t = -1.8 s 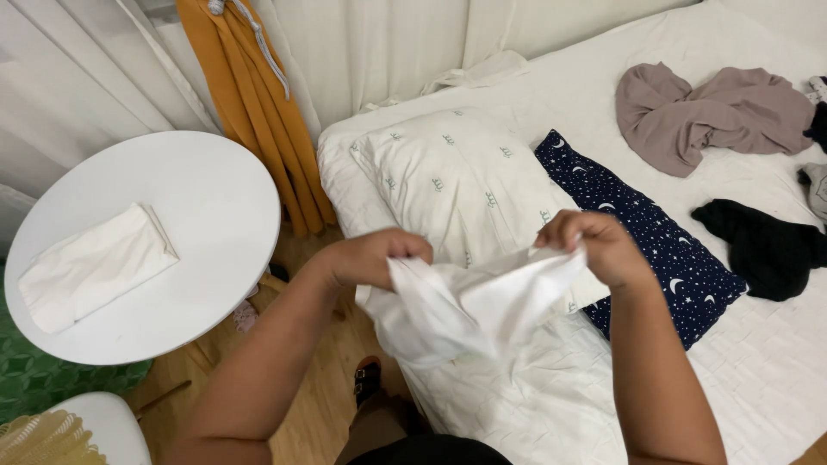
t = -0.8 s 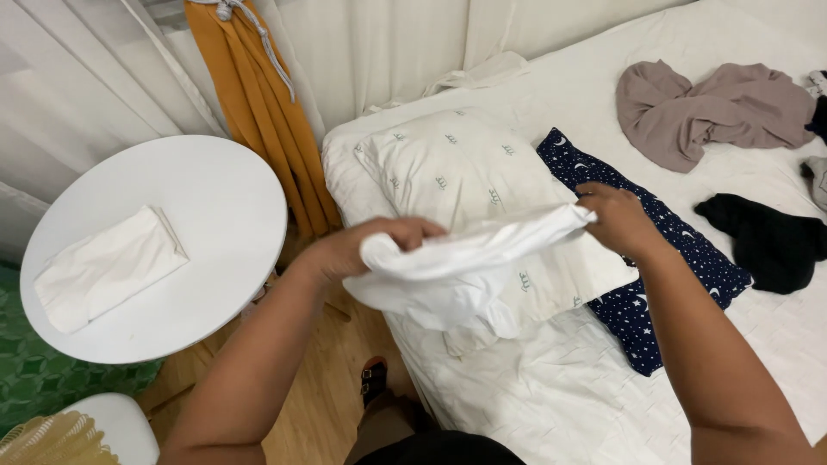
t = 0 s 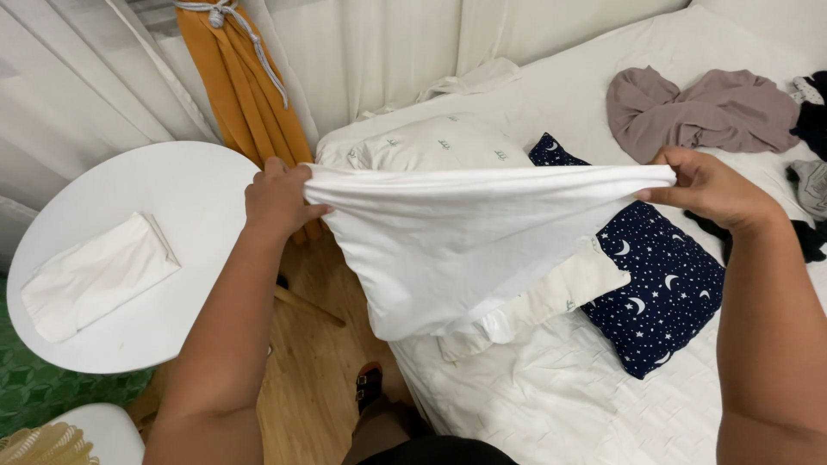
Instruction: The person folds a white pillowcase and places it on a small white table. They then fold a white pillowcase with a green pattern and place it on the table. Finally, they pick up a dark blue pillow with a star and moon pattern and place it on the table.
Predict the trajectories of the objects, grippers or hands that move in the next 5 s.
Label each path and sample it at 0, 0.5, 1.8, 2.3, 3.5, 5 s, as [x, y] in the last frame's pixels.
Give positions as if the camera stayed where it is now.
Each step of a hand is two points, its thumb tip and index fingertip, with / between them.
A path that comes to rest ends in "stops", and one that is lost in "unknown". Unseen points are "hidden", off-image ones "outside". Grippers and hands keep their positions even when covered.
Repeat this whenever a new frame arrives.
plain white pillowcase: [465, 243] [471, 277] [423, 249] [434, 261] [432, 275] [446, 249]
left hand: [330, 215]/[311, 180] [378, 257]/[394, 231] [347, 278]/[352, 275] [297, 209]/[292, 198] [312, 222]/[322, 201] [445, 143]/[441, 114]
right hand: [639, 199]/[643, 189] [592, 188]/[595, 176] [505, 291]/[508, 267] [602, 187]/[594, 182] [580, 235]/[564, 207] [443, 137]/[444, 127]

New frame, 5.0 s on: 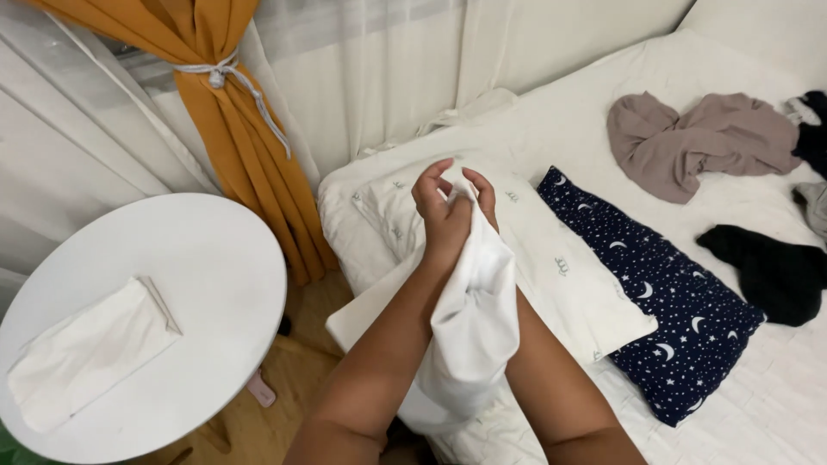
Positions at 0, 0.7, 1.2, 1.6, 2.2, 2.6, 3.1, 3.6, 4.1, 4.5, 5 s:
plain white pillowcase: [472, 307] [458, 241] [513, 265] [532, 315] [559, 190] [524, 278] [514, 245] [510, 271] [511, 269] [483, 270] [392, 301]
left hand: [462, 194]/[456, 167] [447, 268]/[451, 250] [468, 329]/[460, 311] [455, 298]/[451, 272] [486, 258]/[488, 249] [467, 344]/[471, 338] [482, 237]/[456, 222] [476, 269]/[459, 269] [486, 280]/[476, 274] [436, 274]/[427, 267] [336, 314]/[330, 302]
right hand: [461, 192]/[461, 180] [491, 195]/[479, 205] [580, 207]/[578, 208] [614, 292]/[605, 248] [640, 253]/[642, 244] [583, 336]/[571, 324] [556, 222]/[570, 211] [545, 250]/[567, 244] [550, 267]/[562, 264] [540, 255]/[541, 270] [451, 263]/[452, 258]

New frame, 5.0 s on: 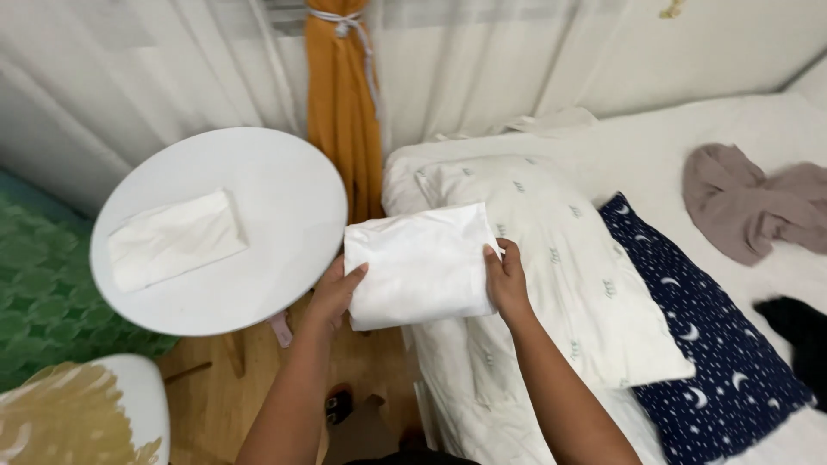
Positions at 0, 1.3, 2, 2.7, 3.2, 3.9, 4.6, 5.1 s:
plain white pillowcase: [423, 266] [197, 230] [186, 230] stops
white pillow with green pattern: [536, 265] [536, 265] [536, 265] [536, 265] [536, 265] [536, 265] [504, 289] [567, 334]
left hand: [367, 263]/[363, 253] [189, 246]/[160, 223] [214, 235]/[203, 215] [300, 264]/[296, 227] [415, 311]/[420, 269] [498, 334]/[507, 277] [505, 301]/[484, 273] [466, 260]/[476, 281]
right hand: [488, 247]/[490, 244] [228, 222]/[239, 195] [217, 236]/[224, 210] [313, 248]/[317, 224] [459, 315]/[482, 293] [552, 336]/[606, 346] [542, 350]/[541, 361] [657, 417]/[692, 397]

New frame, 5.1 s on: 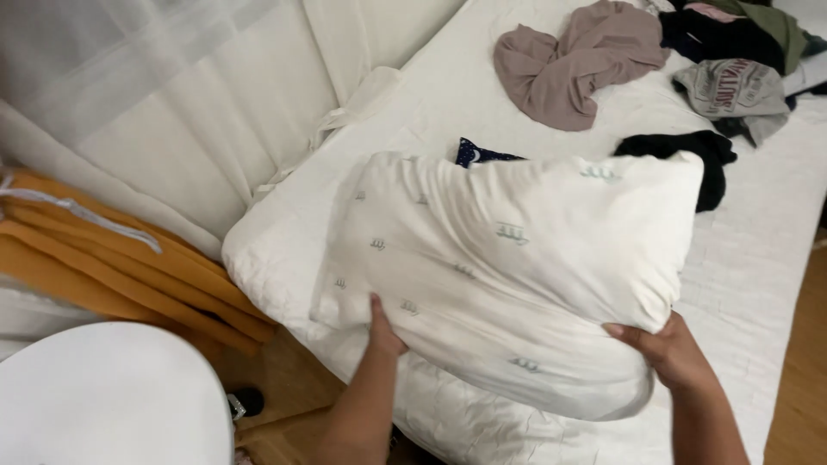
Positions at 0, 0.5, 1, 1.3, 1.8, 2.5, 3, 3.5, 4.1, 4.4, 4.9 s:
white pillow with green pattern: [504, 271] [409, 303] [179, 410] [66, 460] [85, 447] [67, 443] stops
navy star and moon pillow: [488, 154] [488, 154] [488, 154] [488, 154] [488, 154] [488, 154] [488, 154] [488, 154] [488, 154] [539, 231] [525, 261]
left hand: [372, 290]/[397, 295] [330, 329]/[350, 310] outside outside outside [165, 459]/[196, 422] [343, 374]/[365, 338] [457, 306]/[459, 283] [482, 269]/[482, 254] [476, 271]/[471, 257] [399, 264]/[440, 285]
right hand: [613, 329]/[626, 281] [565, 312]/[589, 297] [346, 286]/[359, 248] [192, 288]/[206, 248] [166, 362]/[184, 300] [273, 386]/[289, 336] [404, 343]/[431, 305] [486, 305]/[519, 276] [541, 268]/[531, 295] [556, 279]/[546, 282] [567, 250]/[561, 242]

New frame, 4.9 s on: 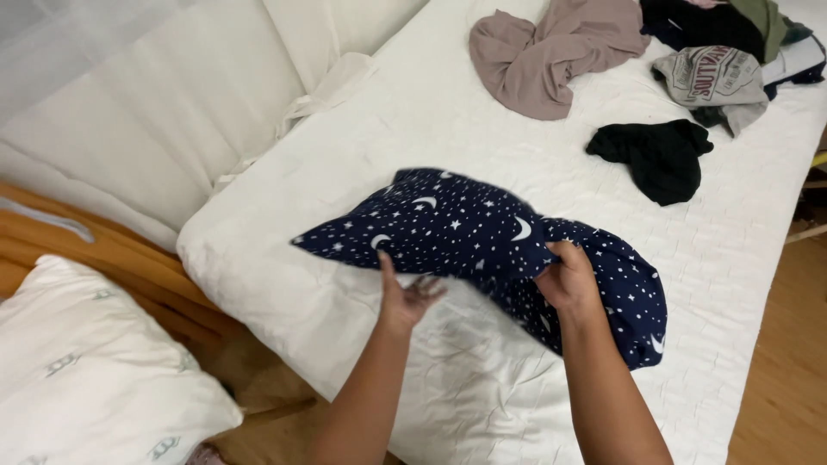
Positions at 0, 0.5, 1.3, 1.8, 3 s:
navy star and moon pillow: [504, 252] [389, 266] outside outside outside
left hand: [380, 256]/[424, 277] [179, 309]/[207, 303] outside outside outside
right hand: [550, 241]/[543, 232] [440, 266]/[431, 245] outside/[54, 458] [156, 303]/[191, 323] [93, 371]/[93, 308]

